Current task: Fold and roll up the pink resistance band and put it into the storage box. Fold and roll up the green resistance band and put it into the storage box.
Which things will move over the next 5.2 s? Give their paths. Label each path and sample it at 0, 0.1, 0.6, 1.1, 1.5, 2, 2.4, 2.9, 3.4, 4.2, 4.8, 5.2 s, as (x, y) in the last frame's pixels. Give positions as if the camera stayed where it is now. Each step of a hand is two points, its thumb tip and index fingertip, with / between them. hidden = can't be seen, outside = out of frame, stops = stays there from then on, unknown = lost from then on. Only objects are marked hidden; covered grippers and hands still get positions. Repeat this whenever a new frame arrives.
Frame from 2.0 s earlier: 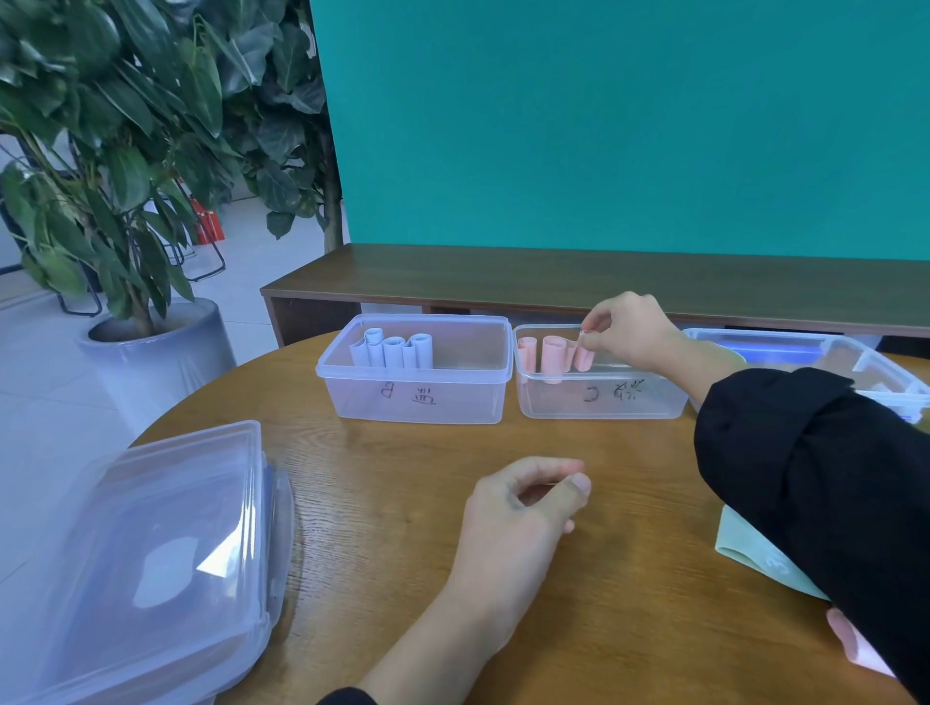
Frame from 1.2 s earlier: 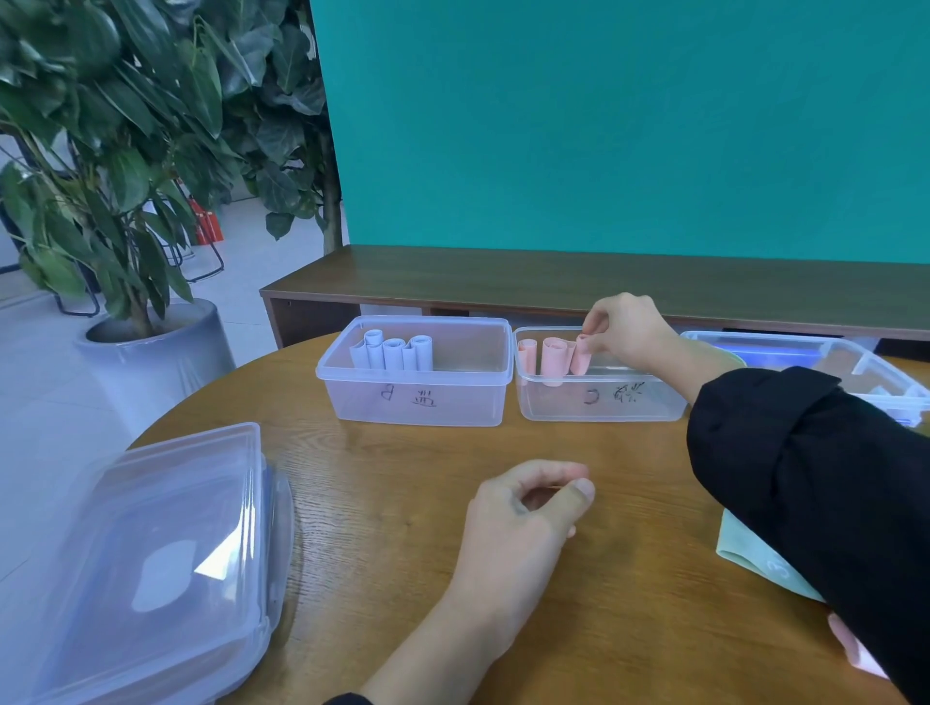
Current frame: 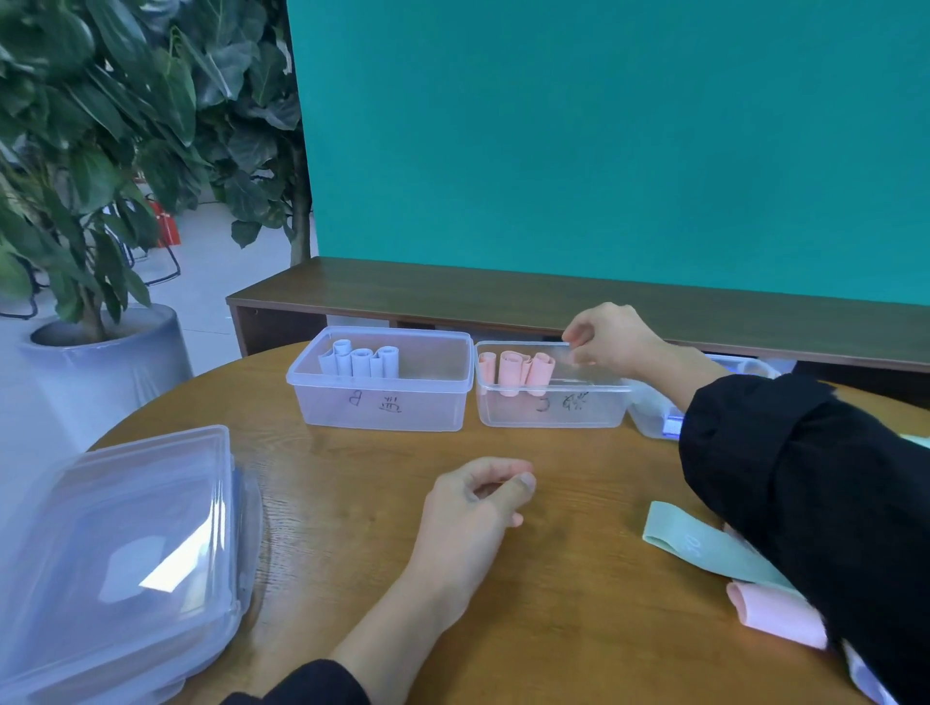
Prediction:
green resistance band: (709, 545) (709, 545) (709, 545) (651, 513) (583, 494) (551, 551) (546, 544) (572, 566) (599, 530) (475, 442) (511, 507) (517, 579)
pink 15 LB resistance band: hidden hidden hidden (762, 493) (778, 505) (690, 614) stops
left hand: (534, 473)/(536, 468) (526, 477)/(532, 470) (579, 536)/(582, 509) (608, 608)/(603, 561) (573, 544)/(538, 491) (541, 558)/(526, 540) (528, 537)/(515, 530) (648, 585)/(638, 560) outside/(657, 703) (368, 543)/(329, 502) outside/(457, 638) outside
right hand: (577, 355)/(570, 339) (587, 356)/(581, 342) (636, 490)/(644, 478) (673, 526)/(676, 539) (622, 511)/(610, 514) (600, 541)/(585, 557) (573, 555)/(575, 543) (700, 424)/(665, 415) (700, 342)/(684, 352) (601, 333)/(577, 382) (526, 426)/(530, 413) (533, 472)/(542, 425)

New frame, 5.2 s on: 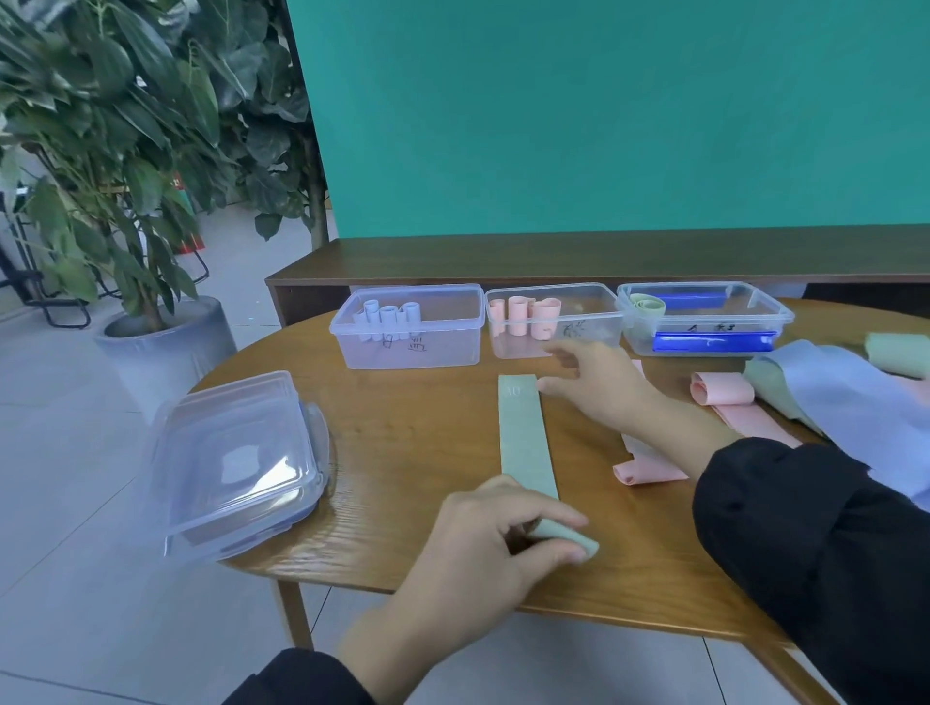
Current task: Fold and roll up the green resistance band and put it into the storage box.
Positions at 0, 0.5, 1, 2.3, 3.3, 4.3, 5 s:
green resistance band: (526, 448) (530, 473) (530, 488) (527, 476) (527, 470) (528, 453) (527, 445)
left hand: (583, 547)/(583, 516) (535, 586)/(533, 548) (533, 601)/(528, 591) (523, 561)/(524, 569) (537, 578)/(525, 531) (529, 555)/(531, 525) (502, 503)/(513, 465)
right hand: (537, 380)/(544, 345) (543, 518)/(542, 524) (561, 610)/(571, 603) (549, 575)/(554, 579) (551, 520)/(555, 524) (560, 543)/(526, 489) (557, 520)/(532, 473)

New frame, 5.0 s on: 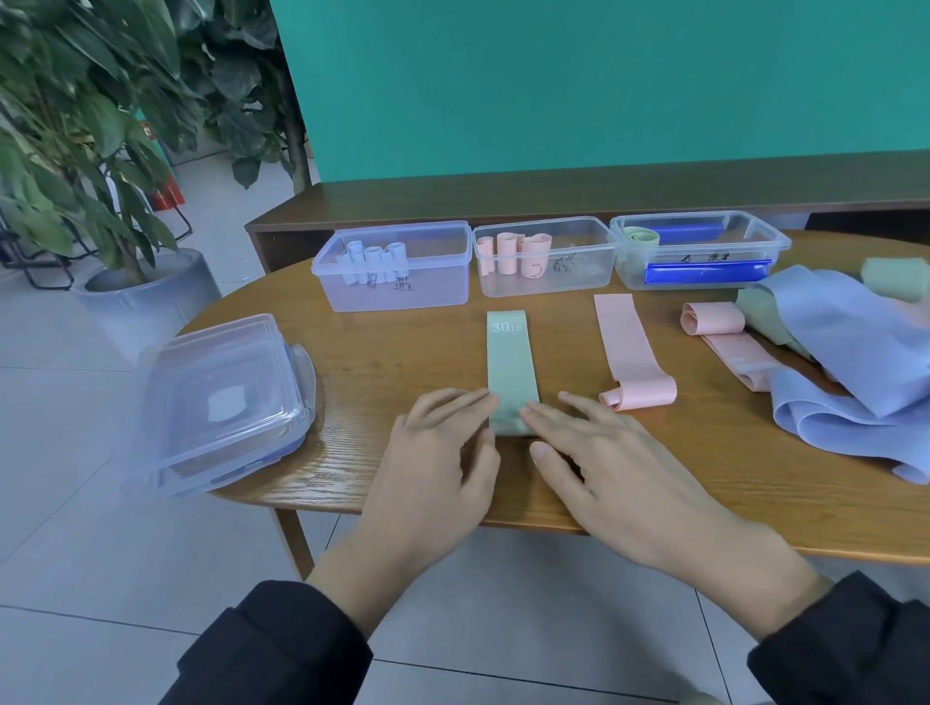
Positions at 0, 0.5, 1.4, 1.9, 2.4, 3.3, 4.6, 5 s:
green resistance band: (511, 372) (512, 361) (511, 346) (511, 337) (510, 333) (510, 325) (513, 307) (509, 306)
left hand: (486, 428)/(498, 394) (478, 437)/(501, 394) (506, 390)/(504, 358) (514, 379)/(515, 358) (501, 362)/(507, 340) (499, 349)/(504, 313) (501, 317)/(504, 301) (504, 317)/(508, 297)
right hand: (540, 440)/(517, 401) (526, 435)/(510, 391) (532, 395)/(514, 362) (526, 375)/(514, 339) (536, 367)/(520, 332) (535, 342)/(515, 312) (519, 316)/(502, 301) (515, 314)/(503, 308)

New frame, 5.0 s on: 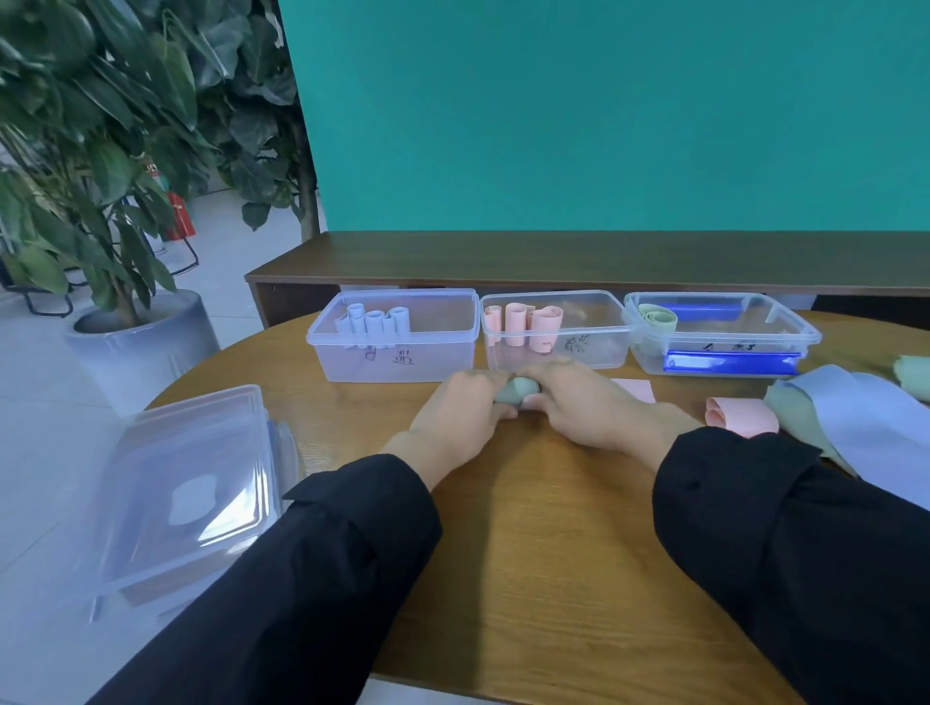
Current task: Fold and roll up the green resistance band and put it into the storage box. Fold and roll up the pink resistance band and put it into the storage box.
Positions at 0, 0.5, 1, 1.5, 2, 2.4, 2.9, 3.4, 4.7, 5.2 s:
green resistance band: (517, 390) (570, 381) (668, 369) (680, 344) (715, 293) (691, 311) (685, 322) (689, 322) (708, 325) (708, 325)
pink 15 LB resistance band: (635, 391) (635, 391) (635, 391) (635, 391) (635, 391) (635, 391) (635, 391) (635, 391) (635, 391) (649, 431)
left hand: (512, 403)/(516, 380) (563, 397)/(574, 395) (666, 393)/(679, 362) (673, 363)/(689, 357) (660, 351)/(634, 315) (663, 366)/(651, 337) (682, 368)/(666, 339) (680, 367)/(666, 342) (629, 407)/(627, 390) (629, 422)/(620, 394)
right hand: (523, 399)/(510, 391) (576, 396)/(561, 374) (676, 367)/(696, 391) (702, 338)/(696, 339) (716, 283)/(735, 285) (686, 306)/(699, 300) (678, 319)/(690, 313) (685, 318)/(701, 311) (678, 396)/(682, 400) (662, 419)/(650, 408)

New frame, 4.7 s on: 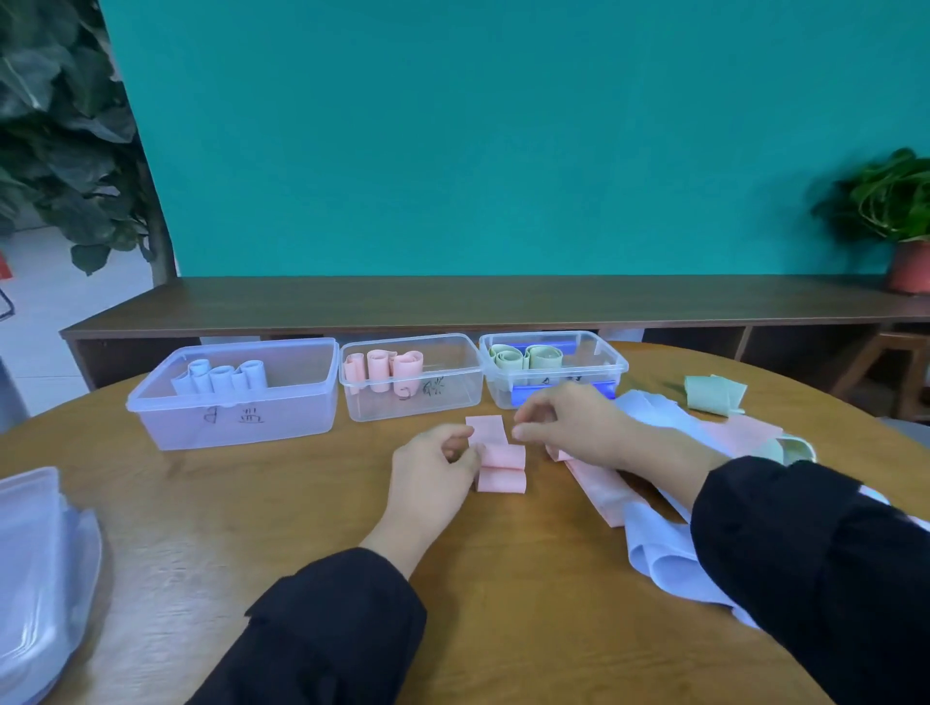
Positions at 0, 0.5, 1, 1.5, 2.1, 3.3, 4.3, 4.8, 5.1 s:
pink 15 LB resistance band: (498, 456) (492, 468) (420, 559) (414, 561) outside (394, 618) (395, 595) (387, 610) (386, 608)
left hand: (476, 444)/(475, 428) (468, 461)/(461, 435) (401, 517)/(398, 486) (386, 491)/(388, 481) (347, 519)/(364, 471) (355, 482)/(345, 465) (378, 596)/(387, 576) outside outside
right hand: (516, 430)/(520, 432) (498, 454)/(490, 444) (426, 481)/(439, 544) (424, 503)/(416, 498) (483, 505)/(455, 475) (394, 436)/(394, 431) (411, 593)/(407, 571) outside outside

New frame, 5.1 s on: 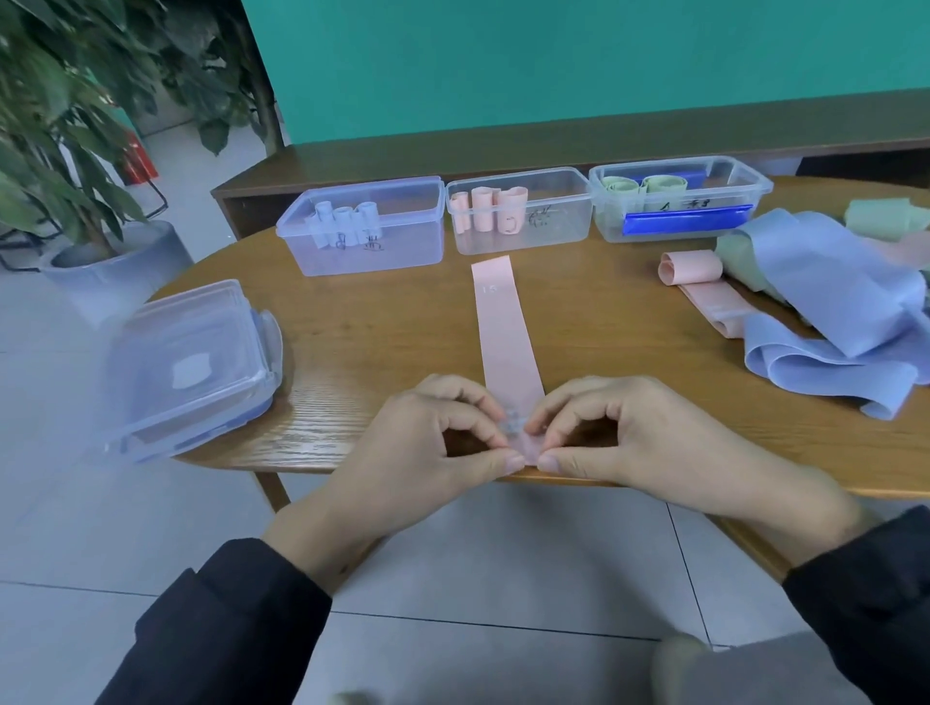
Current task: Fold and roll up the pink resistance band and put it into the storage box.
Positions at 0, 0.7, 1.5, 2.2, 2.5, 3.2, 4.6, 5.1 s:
pink 15 LB resistance band: (507, 360) (507, 360) (505, 354) (508, 354) (508, 348) (503, 343) (501, 324) (498, 316)
left hand: (518, 462)/(509, 457) (504, 452)/(507, 455) (504, 433)/(510, 435) (507, 437)/(522, 430) (505, 445)/(516, 417) (500, 438)/(497, 395) (480, 414)/(513, 381) (469, 390)/(507, 355)
right hand: (542, 465)/(550, 462) (552, 455)/(536, 459) (539, 436)/(546, 435) (538, 429)/(539, 416) (540, 410)/(541, 405) (536, 440)/(512, 412) (521, 407)/(505, 356) (523, 394)/(507, 348)

